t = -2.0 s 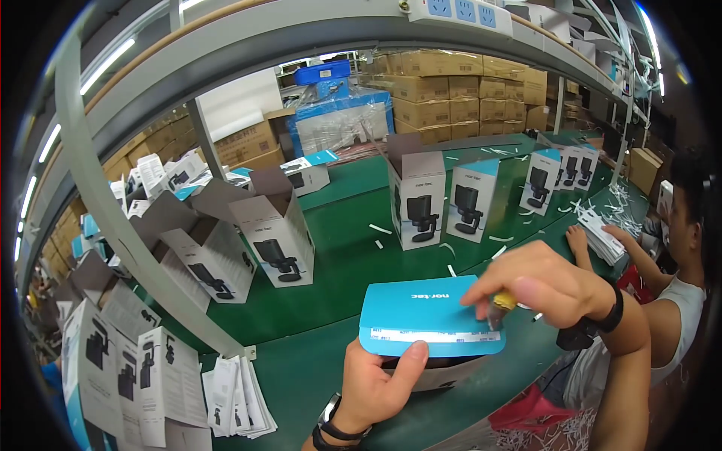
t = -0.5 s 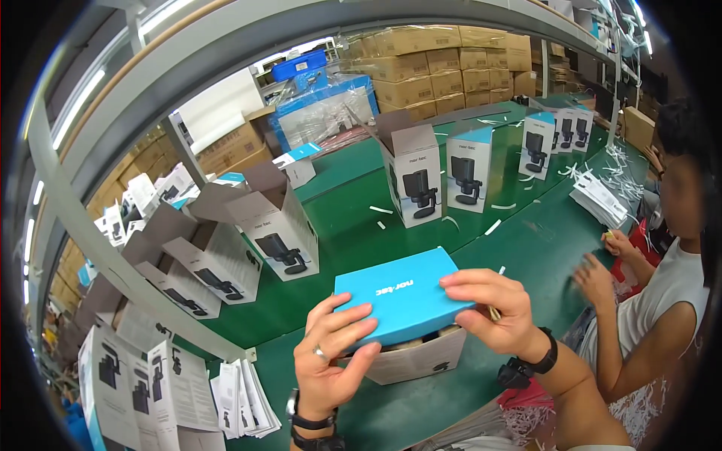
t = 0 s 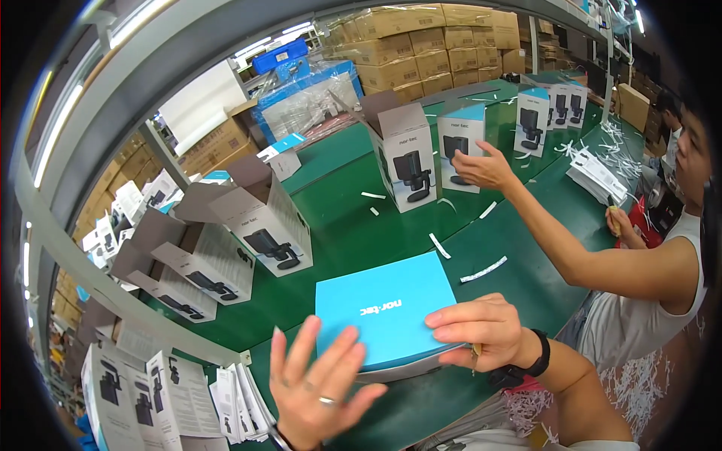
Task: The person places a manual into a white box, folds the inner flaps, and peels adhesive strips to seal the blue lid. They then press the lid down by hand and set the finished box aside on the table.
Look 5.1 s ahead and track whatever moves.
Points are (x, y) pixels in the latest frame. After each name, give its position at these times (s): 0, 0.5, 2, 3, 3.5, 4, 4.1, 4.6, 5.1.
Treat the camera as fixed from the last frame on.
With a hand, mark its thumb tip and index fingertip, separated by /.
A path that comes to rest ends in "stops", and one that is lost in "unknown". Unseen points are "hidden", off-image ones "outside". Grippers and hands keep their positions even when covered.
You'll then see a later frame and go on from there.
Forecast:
white product box with blue lid: (386, 316) (354, 331) (358, 178) (368, 185) stops
white product box with blue lid: (271, 225) (271, 225) (271, 225) (294, 267) (370, 307) (334, 331) (333, 331) (321, 333) (263, 374)
small yellow cutter: (475, 353) (454, 343) (391, 315) hidden hidden hidden hidden hidden (367, 385)
white folded manual: hidden hidden hidden hidden (209, 387) (183, 398) (153, 411) hidden hidden
left hand: (382, 376)/(369, 349) (381, 374)/(348, 335) (363, 199)/(344, 169) (295, 308)/(249, 255) (230, 385)/(206, 374) (180, 404)/(161, 388) (136, 425)/(103, 397) (237, 389)/(205, 345) (333, 397)/(301, 365)
right hand: (437, 359)/(437, 338) (419, 348)/(412, 337) (384, 307)/(379, 301) (393, 287)/(391, 278) (403, 307)/(394, 305) (379, 313)/(368, 314) (376, 313)/(364, 313) (369, 308)/(360, 309) (337, 396)/(318, 365)

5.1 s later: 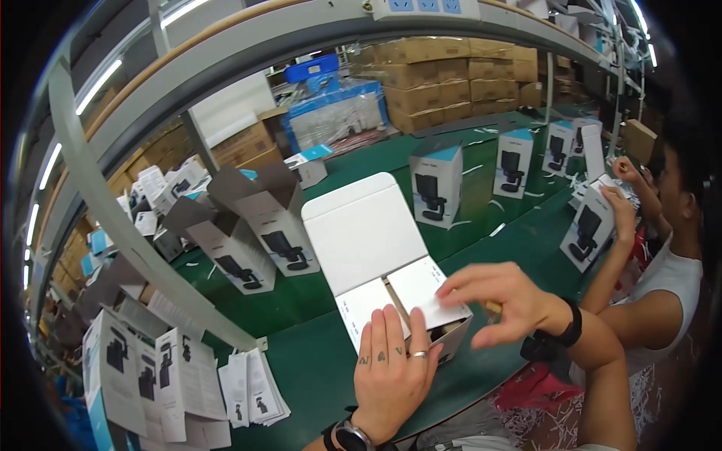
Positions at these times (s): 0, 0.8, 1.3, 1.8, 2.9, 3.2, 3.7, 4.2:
white product box with blue lid: (397, 310) (374, 308) (373, 317) (355, 320) (328, 332) (322, 332) (343, 325) (308, 343)
small yellow cutter: (492, 307) (432, 259) (445, 279) (394, 260) (307, 304) (298, 325) (310, 330) (328, 337)
short white adhesive backing strip: (438, 276) (438, 276) (438, 276) (408, 309) hidden hidden hidden hidden
short white adhesive backing strip: (350, 319) (350, 319) (350, 319) (350, 319) (350, 319) (278, 347) (434, 264) hidden
left hand: (434, 348)/(414, 312) (412, 351)/(385, 321) (401, 361)/(378, 331) (388, 353)/(360, 325) (387, 364)/(360, 340) (385, 365)/(359, 343) (367, 370)/(344, 339) (307, 374)/(307, 352)
right hand: (462, 327)/(445, 299) (417, 284)/(421, 270) (433, 297)/(432, 289) (377, 284)/(398, 277) (304, 315)/(300, 305) (292, 336)/(291, 324) (407, 237)/(402, 217) (315, 337)/(321, 331)

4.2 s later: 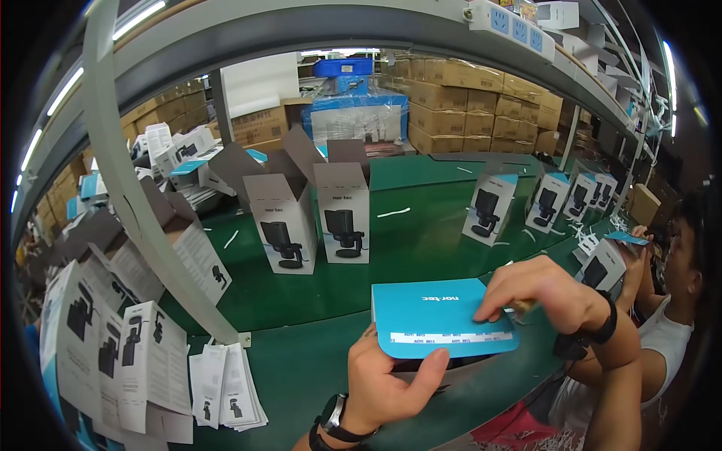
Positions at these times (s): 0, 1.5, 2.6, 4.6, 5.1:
white product box with blue lid: (442, 327) (381, 360) (360, 354) (416, 210) (434, 209)
small yellow cutter: (519, 306) (384, 340) (450, 396) hidden hidden
long white adhesive backing strip: (451, 337) (387, 353) (466, 326) stops
left hand: (451, 361)/(438, 338) (390, 374)/(390, 354) (315, 380)/(300, 358) (432, 218)/(405, 191) (294, 205)/(246, 187)
right hand: (521, 302)/(489, 306) (385, 367)/(374, 340) (404, 394)/(408, 354) (383, 328)/(389, 319) (375, 335)/(369, 325)

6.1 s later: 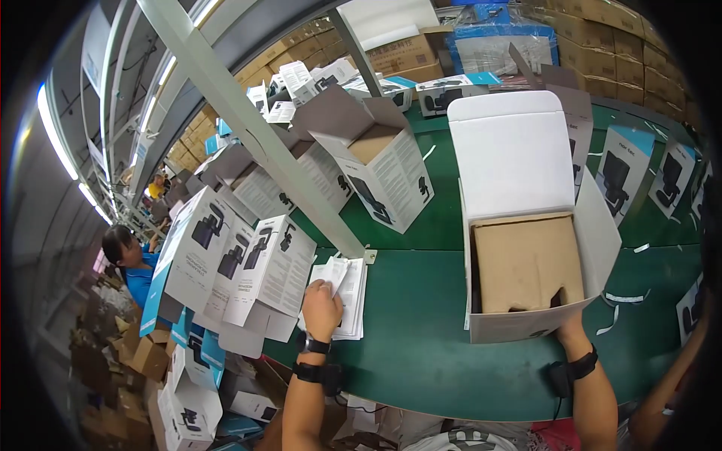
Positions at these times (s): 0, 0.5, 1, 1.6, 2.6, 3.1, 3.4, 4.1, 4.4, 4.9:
white product box with blue lid: (528, 265) (510, 265) (501, 267) (505, 265) (513, 256) (497, 255) (483, 256) (449, 257) (442, 258) (462, 259)
small yellow cutter: hidden hidden hidden hidden (589, 231) (567, 227) (536, 228) (451, 231) (441, 229) (597, 237)
white folded manual: (329, 280) (280, 329) (460, 226) hidden hidden hidden hidden hidden hidden hidden
short white adhesive backing strip: hidden hidden hidden hidden (448, 280) (448, 280) (448, 280) (448, 280) (449, 280) (585, 246)
left hand: (335, 291)/(327, 281) (205, 352)/(199, 300) (447, 219)/(444, 153) (471, 289)/(429, 207) unknown
right hand: (557, 291)/(556, 277) (550, 287)/(547, 268) (550, 282)/(542, 270) (556, 276)/(552, 262) (565, 227)/(577, 226) (540, 236)/(556, 229) (560, 325)/(562, 313) (441, 235)/(442, 226) (428, 246)/(428, 230) (592, 229)/(588, 204)

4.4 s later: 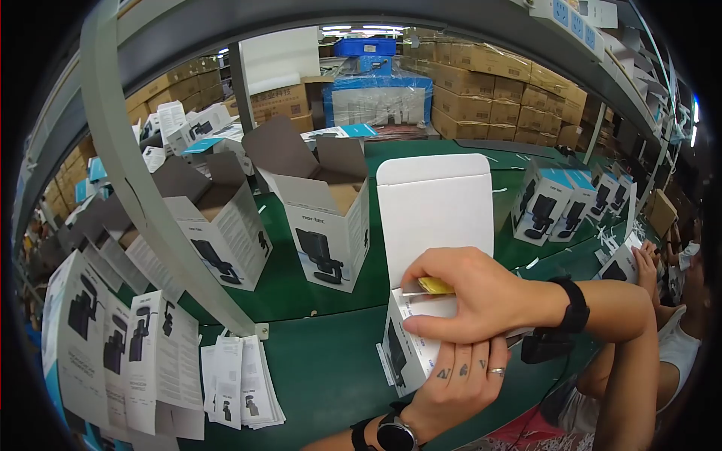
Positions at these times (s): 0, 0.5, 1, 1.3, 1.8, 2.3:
white product box with blue lid: (434, 316) (452, 310) (463, 346) (441, 359) (417, 358) (425, 355)
small yellow cutter: (431, 286) (555, 255) (560, 323) (520, 333) (427, 348) (579, 333)
short white adhesive backing strip: (416, 336) (529, 266) hidden hidden hidden hidden
long white adhesive backing strip: hidden hidden (458, 367) (458, 367) (416, 366) (536, 365)
left hand: (501, 350)/(491, 328) (493, 358)/(489, 327) (468, 376)/(457, 346) (440, 384)/(437, 363) (426, 389)/(424, 360) (391, 375)/(382, 343)
right hand: (420, 307)/(414, 290) (549, 250)/(542, 232) (546, 338)/(522, 308) (417, 367)/(413, 345) (406, 385)/(401, 359) (545, 340)/(559, 303)

